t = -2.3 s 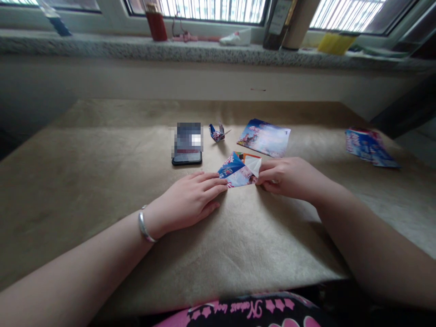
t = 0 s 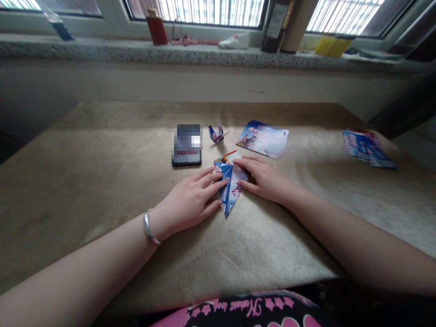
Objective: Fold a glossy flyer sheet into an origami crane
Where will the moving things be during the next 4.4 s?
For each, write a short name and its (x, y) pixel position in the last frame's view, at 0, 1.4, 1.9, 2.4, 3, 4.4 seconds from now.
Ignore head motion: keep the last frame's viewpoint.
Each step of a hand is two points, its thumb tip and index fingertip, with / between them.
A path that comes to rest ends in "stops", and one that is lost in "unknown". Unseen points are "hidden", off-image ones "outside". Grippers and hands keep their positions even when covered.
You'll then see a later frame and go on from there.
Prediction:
glossy flyer sheet with orange and blue sides: (231, 183) (237, 188) (233, 186) (231, 184) (232, 181) (232, 166)
left hand: (222, 203)/(229, 183) (224, 205)/(238, 193) (219, 196)/(219, 187) (219, 194)/(226, 179) (209, 190)/(220, 175) (208, 182)/(221, 172)
right hand: (239, 182)/(232, 163) (252, 196)/(240, 164) (251, 189)/(239, 165) (252, 186)/(238, 183) (260, 185)/(252, 187) (249, 174)/(258, 172)

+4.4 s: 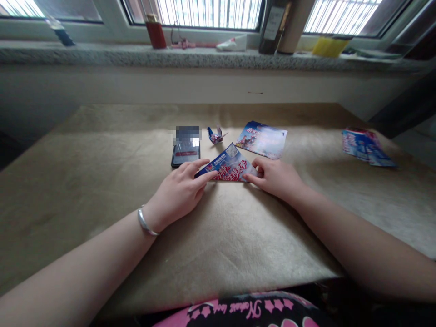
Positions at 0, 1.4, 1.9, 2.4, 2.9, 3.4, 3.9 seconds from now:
left hand: (205, 184)/(217, 174) (198, 182)/(188, 183) (203, 188)/(205, 164) (222, 184)/(232, 180) (234, 209)/(241, 190) (229, 203)/(243, 193) (225, 207)/(244, 197)
right hand: (245, 175)/(254, 173) (251, 177)/(252, 173) (257, 175)/(256, 177) (255, 172)/(246, 173) (254, 181)/(248, 181) (246, 177)/(245, 177) (247, 173)/(246, 175)

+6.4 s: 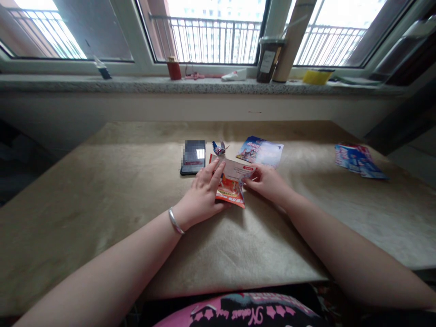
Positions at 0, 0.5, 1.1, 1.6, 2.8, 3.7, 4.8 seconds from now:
left hand: (228, 203)/(225, 163) (233, 202)/(228, 162) (229, 196)/(230, 164) (229, 186)/(225, 178) (226, 182)/(229, 177) stops
right hand: (244, 181)/(240, 176) (242, 183)/(240, 182) (240, 181)/(240, 183) (238, 191)/(234, 182) (242, 179)/(240, 178) stops

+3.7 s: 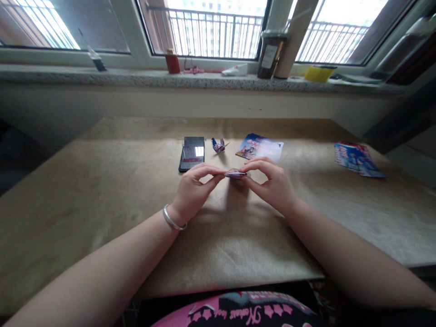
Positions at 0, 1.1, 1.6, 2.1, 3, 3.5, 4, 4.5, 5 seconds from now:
left hand: (224, 177)/(227, 174) (226, 180)/(228, 176) (225, 179)/(227, 176) (227, 182)/(228, 182) (232, 188)/(231, 189) (231, 187)/(229, 190) (229, 186)/(226, 190) (223, 183)/(225, 182) (215, 174)/(218, 172)
right hand: (244, 177)/(241, 174) (245, 175)/(244, 177) (245, 177)/(243, 178) (239, 182)/(238, 183) (237, 187)/(234, 188) (238, 186)/(235, 188) (241, 184)/(239, 185) (245, 178)/(243, 182) (245, 178)/(243, 181)

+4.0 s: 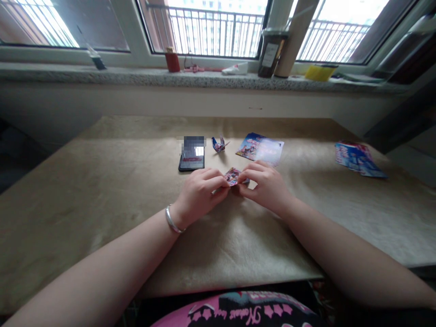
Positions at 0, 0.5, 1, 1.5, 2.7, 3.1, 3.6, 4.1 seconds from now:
left hand: (230, 186)/(226, 190) (223, 183)/(226, 182) (216, 174)/(219, 172) (219, 174)/(218, 167) (221, 183)/(220, 180) (227, 186)/(225, 187) (230, 201)/(232, 195) (226, 203)/(235, 202)
right hand: (241, 184)/(240, 185) (246, 179)/(244, 182) (246, 178)/(244, 181) (241, 181)/(240, 183) (249, 189)/(247, 190) stops

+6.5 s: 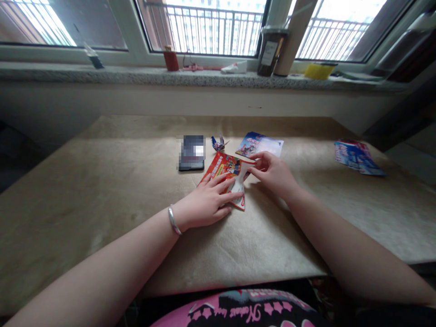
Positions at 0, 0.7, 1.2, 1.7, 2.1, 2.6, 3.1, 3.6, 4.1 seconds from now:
glossy flyer sheet with orange and blue sides: (230, 174) (230, 174) (229, 175) (230, 176) (230, 182) (234, 180) (232, 186) (230, 183) (227, 175)
left hand: (231, 209)/(243, 195) (231, 210)/(240, 188) (233, 211)/(234, 183) (234, 212)/(231, 181) (236, 208)/(234, 167) (232, 201)/(236, 164) (230, 201)/(233, 161) (229, 196)/(231, 158) (230, 186)/(226, 155)
right hand: (247, 169)/(249, 160) (247, 168)/(251, 171) (245, 174)/(249, 174) (244, 175)/(249, 175) (242, 180)/(243, 178) (244, 174)/(242, 168) (241, 185)/(240, 184) (241, 183)/(236, 181) (241, 178)/(236, 173)

